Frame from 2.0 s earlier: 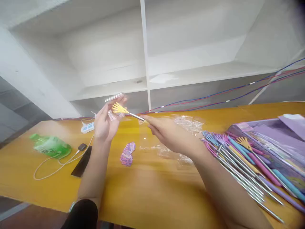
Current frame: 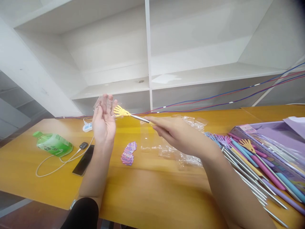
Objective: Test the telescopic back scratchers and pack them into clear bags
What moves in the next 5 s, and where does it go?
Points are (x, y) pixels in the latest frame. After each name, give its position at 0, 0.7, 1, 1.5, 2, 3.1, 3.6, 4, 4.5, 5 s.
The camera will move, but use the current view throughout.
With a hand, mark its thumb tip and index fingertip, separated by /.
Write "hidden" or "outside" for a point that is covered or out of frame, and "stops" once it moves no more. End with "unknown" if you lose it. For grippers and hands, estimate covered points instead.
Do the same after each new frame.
yellow back scratcher with yellow grip: (144, 120) (143, 118) (144, 118) (144, 118) (146, 117) (141, 119) (140, 123) (141, 120) (129, 115) (126, 111)
clear plastic bag: (107, 106) (110, 107) (111, 107) (112, 111) (118, 111) (125, 111) (125, 113) (126, 115) (116, 112) (121, 110)
left hand: (98, 104)/(103, 100) (107, 103)/(113, 100) (108, 103)/(113, 100) (112, 103)/(116, 101) (115, 103)/(121, 102) (126, 108)/(133, 106) (115, 102)/(127, 102) (117, 105)/(124, 103) (118, 107)/(123, 103) (129, 111)/(141, 110)
right hand: (156, 127)/(144, 124) (155, 126)/(142, 116) (156, 126)/(143, 117) (155, 126)/(143, 116) (157, 124)/(145, 115) (152, 131)/(143, 119) (147, 130)/(148, 131) (149, 123)/(152, 112) (151, 127)/(146, 122) (149, 126)/(146, 125)

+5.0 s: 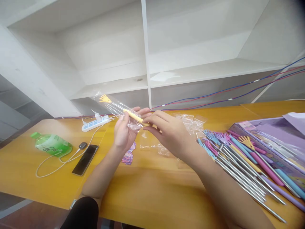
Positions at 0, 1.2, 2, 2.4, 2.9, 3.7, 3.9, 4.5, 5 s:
yellow back scratcher with yellow grip: (124, 110) (124, 106) (119, 117) (120, 114) (125, 113) (131, 109) (131, 107) (130, 106) (125, 109)
clear plastic bag: (119, 109) (122, 106) (113, 114) (116, 111) (123, 111) (128, 107) (125, 101) (118, 96) (111, 99)
left hand: (127, 110)/(139, 109) (124, 106)/(144, 108) (122, 108)/(122, 111) (129, 112)/(132, 114) (131, 110)/(132, 110) (143, 121)/(146, 112) (151, 134)/(150, 116) (151, 130)/(156, 122) (150, 129)/(152, 117)
right hand: (147, 125)/(144, 124) (148, 125)/(146, 126) (145, 130)/(143, 132) (142, 129)/(145, 131) (143, 133)/(143, 136) (146, 129)/(147, 131) (148, 128)/(150, 130) (147, 127)/(151, 121) (145, 124)/(154, 130)

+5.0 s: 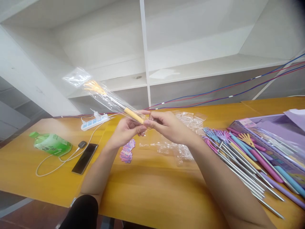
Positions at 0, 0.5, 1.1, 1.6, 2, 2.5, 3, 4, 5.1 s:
yellow back scratcher with yellow grip: (122, 107) (122, 106) (118, 106) (115, 117) (122, 120) (130, 123) (135, 127) (144, 137) (145, 147)
clear plastic bag: (108, 97) (114, 99) (111, 97) (112, 110) (120, 112) (129, 114) (135, 118) (145, 128) (145, 138)
small purple label card: hidden hidden hidden hidden hidden (135, 148) (139, 142) (154, 117) (152, 112)
left hand: (148, 128)/(150, 115) (144, 126)/(145, 116) (124, 109)/(130, 106) (117, 104)/(121, 95) (125, 108)/(130, 101) (135, 112)/(140, 105) (140, 114)/(145, 114) (147, 115)/(153, 118) (149, 118)/(152, 109)
right hand: (143, 122)/(153, 128) (143, 117)/(143, 129) (136, 126)/(149, 132) (132, 150)/(130, 146) (132, 151)/(133, 145) (133, 150)/(135, 146) unknown

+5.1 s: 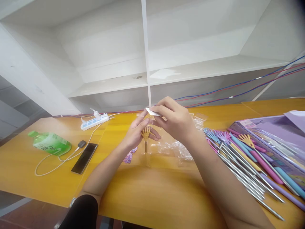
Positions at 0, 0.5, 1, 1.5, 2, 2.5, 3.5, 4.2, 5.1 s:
clear plastic bag: (146, 138) (145, 140) (144, 144) (142, 142) (142, 143) (142, 144) (143, 143) (143, 144) (145, 139)
small purple label card: (152, 112) (150, 113) (145, 117) (143, 117) (143, 117) (141, 120) (141, 131) (141, 130) (143, 121)
left hand: (149, 118)/(153, 109) (141, 112)/(152, 116) (138, 114)/(149, 118) (134, 115)/(142, 117) (135, 115)/(145, 116) (134, 112)/(144, 117) (133, 111)/(149, 110) (133, 113)/(146, 108) (146, 119)/(144, 115)
right hand: (155, 113)/(152, 112) (153, 116)/(150, 116) (151, 117)/(152, 115) (149, 119)/(150, 119) (149, 118)/(152, 118) (150, 120)/(149, 118) (149, 126)/(143, 127) (146, 125)/(140, 115) (150, 120)/(141, 120)

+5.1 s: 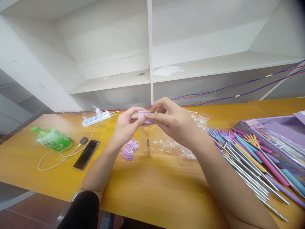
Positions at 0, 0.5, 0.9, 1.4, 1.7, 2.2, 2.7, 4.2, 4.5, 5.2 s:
yellow back scratcher with yellow grip: (148, 143) (149, 144) (149, 144) (149, 144) (150, 144) (150, 146) (152, 145) (151, 144) (156, 137) outside
clear plastic bag: (148, 137) (148, 138) (148, 138) (149, 138) (149, 138) (149, 139) (152, 138) (151, 138) (153, 131) outside
small purple label card: (146, 118) (147, 121) (147, 121) (149, 121) (148, 120) (149, 120) (151, 119) (151, 120) (146, 113) (280, 96)
left hand: (150, 117)/(147, 112) (144, 119)/(147, 116) (145, 115)/(146, 116) (146, 116)/(147, 117) (145, 116)/(146, 116) (146, 116)/(146, 116) (151, 120)/(149, 116) (151, 128)/(151, 120) (145, 120)/(143, 113) (172, 142)/(176, 148)
right hand: (153, 118)/(144, 117) (154, 123)/(148, 121) (154, 125)/(148, 121) (151, 131)/(143, 126) (153, 130)/(145, 123) (157, 130)/(151, 125) (157, 124)/(166, 125) (149, 151)/(149, 149) (154, 141)/(156, 142) outside

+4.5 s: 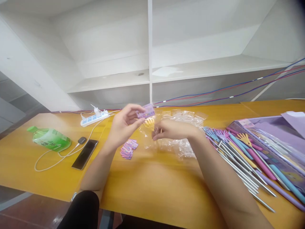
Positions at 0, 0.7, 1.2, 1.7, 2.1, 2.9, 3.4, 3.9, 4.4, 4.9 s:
yellow back scratcher with yellow grip: (155, 135) outside (274, 147) (278, 152) stops
clear plastic bag: (153, 130) outside (268, 142) (273, 147) stops
small purple label card: (146, 112) (268, 96) (244, 121) stops
blue back scratcher with bare metal shaft: hidden (212, 166) (212, 166) (212, 166) (212, 166) (212, 166) (212, 166) (212, 163) (216, 164) (255, 168)
left hand: (146, 119)/(143, 112) (170, 140)/(174, 145) (165, 136)/(170, 143) (163, 135)/(168, 142) (163, 135)/(167, 142) (163, 137)/(168, 144) (163, 138)/(169, 145) stops
right hand: (153, 139)/(155, 141) outside/(304, 115) (278, 139)/(278, 141) unknown

